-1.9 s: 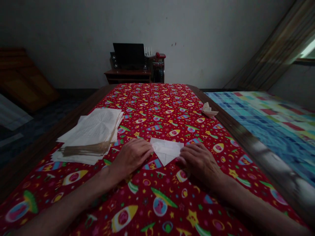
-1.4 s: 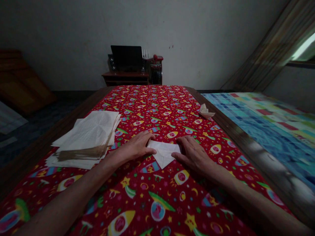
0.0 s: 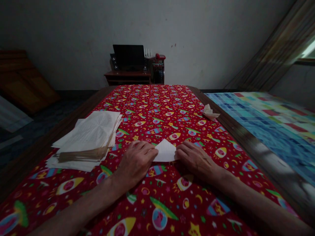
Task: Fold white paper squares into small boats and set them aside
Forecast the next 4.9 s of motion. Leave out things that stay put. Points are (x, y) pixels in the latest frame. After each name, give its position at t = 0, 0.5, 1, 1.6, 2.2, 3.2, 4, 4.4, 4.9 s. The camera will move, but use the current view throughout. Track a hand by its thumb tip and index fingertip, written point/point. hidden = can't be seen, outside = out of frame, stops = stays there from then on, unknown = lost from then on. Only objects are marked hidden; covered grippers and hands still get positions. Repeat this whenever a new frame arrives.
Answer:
left hand: (153, 155)/(157, 155) (155, 155)/(155, 159) (153, 148)/(149, 153) (155, 154)/(164, 148) (155, 163)/(170, 154) (135, 166)/(150, 154) (162, 164)/(169, 154) (155, 161)/(161, 153) (151, 154)/(158, 148)
right hand: (180, 158)/(178, 160) (177, 155)/(178, 160) (177, 149)/(181, 155) (177, 149)/(180, 154) (178, 149)/(175, 140) (185, 173)/(178, 157) (183, 165)/(178, 161) (169, 158)/(169, 158) (167, 157)/(170, 157)

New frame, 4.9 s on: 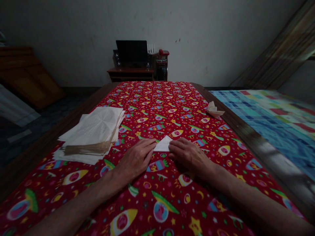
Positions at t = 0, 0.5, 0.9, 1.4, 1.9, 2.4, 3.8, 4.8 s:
left hand: (153, 150)/(160, 145) (156, 149)/(160, 146) (154, 150)/(155, 151) (157, 142)/(153, 128) unknown
right hand: (169, 154)/(171, 153) (169, 152)/(168, 151) (169, 151)/(169, 150) (175, 146)/(174, 147) (170, 150)/(168, 151) (173, 143)/(172, 142) (172, 155)/(169, 153) (171, 157)/(164, 153)

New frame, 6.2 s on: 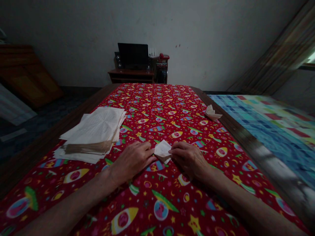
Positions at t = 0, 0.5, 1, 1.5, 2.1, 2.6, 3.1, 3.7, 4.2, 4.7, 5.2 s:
left hand: (155, 157)/(154, 155) (155, 148)/(153, 151) (156, 147)/(153, 151) (154, 154)/(154, 155) (156, 151)/(153, 155) (157, 150)/(159, 145) (154, 160)/(167, 152) (146, 165)/(164, 153) (140, 168)/(155, 156) (155, 149)/(152, 155) (162, 146)/(164, 148)
right hand: (173, 154)/(170, 155) (173, 150)/(175, 156) (173, 149)/(175, 153) (174, 149)/(177, 155) (174, 149)/(176, 154) (173, 148)/(176, 152) (174, 148)/(175, 152) (182, 168)/(167, 154) (182, 166)/(171, 156) (165, 157)/(170, 160) (168, 152)/(169, 157)

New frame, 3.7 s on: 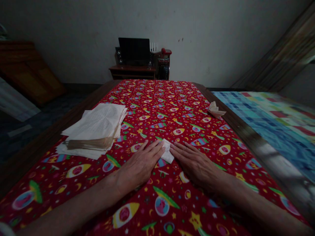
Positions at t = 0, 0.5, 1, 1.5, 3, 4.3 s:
white folded paper: (167, 151) (165, 151) (164, 149) (166, 144) (162, 151) (161, 151)
left hand: (148, 162)/(166, 150) (142, 164)/(157, 153) (157, 146)/(153, 152) (164, 143)/(166, 144) (154, 155)/(159, 157) (153, 160)/(155, 160)
right hand: (183, 165)/(168, 151) (183, 164)/(172, 153) (167, 154)/(172, 157) (170, 149)/(170, 154) (171, 151)/(167, 152) (172, 161)/(164, 156)

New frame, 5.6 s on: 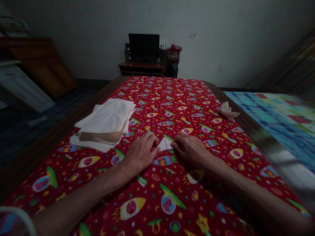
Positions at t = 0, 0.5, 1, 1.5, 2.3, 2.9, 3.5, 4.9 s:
left hand: (158, 147)/(158, 144) (150, 157)/(170, 146) (148, 159)/(168, 147) (143, 160)/(159, 150) (149, 144)/(158, 146) (150, 146)/(163, 142) (153, 145)/(163, 141) (161, 146)/(169, 132)
right hand: (174, 143)/(177, 146) (174, 143)/(177, 146) (183, 163)/(168, 148) (185, 163)/(172, 149) (169, 151)/(170, 151) (168, 150)/(170, 149) unknown

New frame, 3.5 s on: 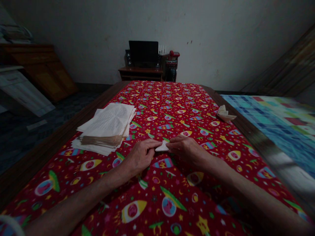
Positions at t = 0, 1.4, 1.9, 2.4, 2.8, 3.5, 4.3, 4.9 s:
white folded paper: (162, 147) (166, 143) (164, 150) (163, 151) (164, 150) (163, 156) (162, 156) (163, 159)
left hand: (153, 148)/(163, 144) (161, 149)/(168, 135) (156, 150)/(161, 148) (156, 152)/(162, 150) (156, 151)/(162, 150) (157, 154)/(163, 153) (146, 167)/(161, 162) (148, 164)/(165, 154)

